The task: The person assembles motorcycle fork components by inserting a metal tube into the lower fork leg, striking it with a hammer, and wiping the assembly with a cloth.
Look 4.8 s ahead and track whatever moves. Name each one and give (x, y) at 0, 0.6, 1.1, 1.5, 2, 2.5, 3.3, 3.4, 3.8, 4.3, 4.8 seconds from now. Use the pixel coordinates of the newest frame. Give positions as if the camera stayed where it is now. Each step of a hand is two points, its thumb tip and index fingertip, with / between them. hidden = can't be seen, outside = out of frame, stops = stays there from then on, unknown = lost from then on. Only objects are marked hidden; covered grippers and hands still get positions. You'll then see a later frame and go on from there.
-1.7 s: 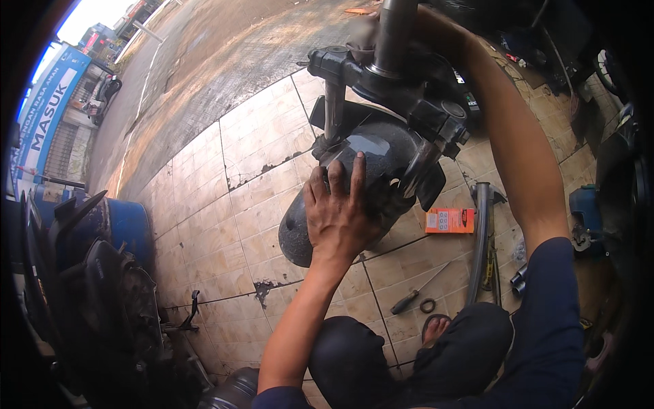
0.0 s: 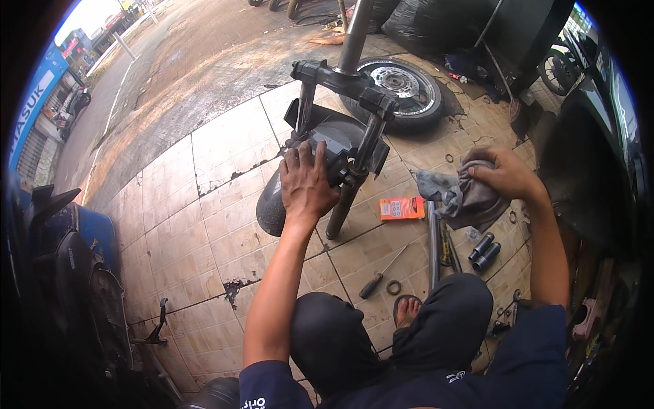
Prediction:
motorcycle front fork assembly with black fender: (335, 138) (330, 142) (330, 142) (330, 142) (330, 142) (322, 147) (333, 144) (331, 143) (326, 139) (323, 132) (325, 130)
left hand: (333, 183)/(321, 140) (316, 106)/(296, 91) (337, 72)/(316, 49) (292, 130)/(245, 90) (265, 193)/(242, 175) (294, 199)/(260, 172) (290, 200)/(261, 181) (292, 200)/(260, 182) (294, 202)/(263, 182) (292, 205)/(261, 184) (288, 203)/(262, 184)
right hand: (471, 173)/(467, 167) (457, 328)/(455, 319) (451, 337)/(449, 328) (479, 329)/(478, 325) (485, 304)/(485, 293) (448, 170)/(438, 151) (363, 67)/(361, 62) (363, 67)/(358, 62) (369, 79)/(346, 72) (367, 92)/(337, 74) (368, 99)/(344, 79)

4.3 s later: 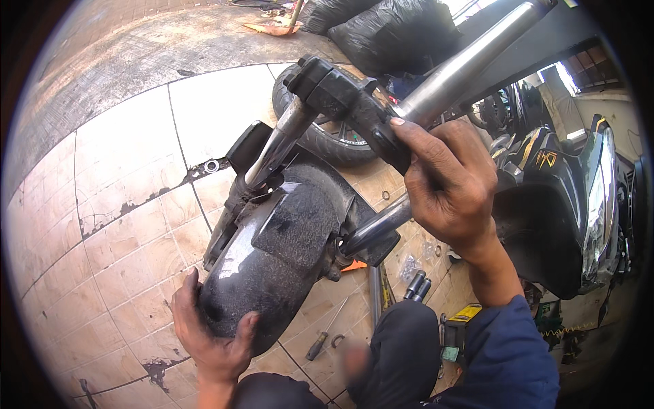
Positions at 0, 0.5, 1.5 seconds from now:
motorcycle front fork assembly with black fender: (312, 199) (323, 202) (324, 217)
left hand: (254, 312)/(191, 272) (240, 300)/(190, 267) unknown
right hand: (417, 164)/(400, 125) (426, 182)/(432, 154) (493, 386)/(478, 399)

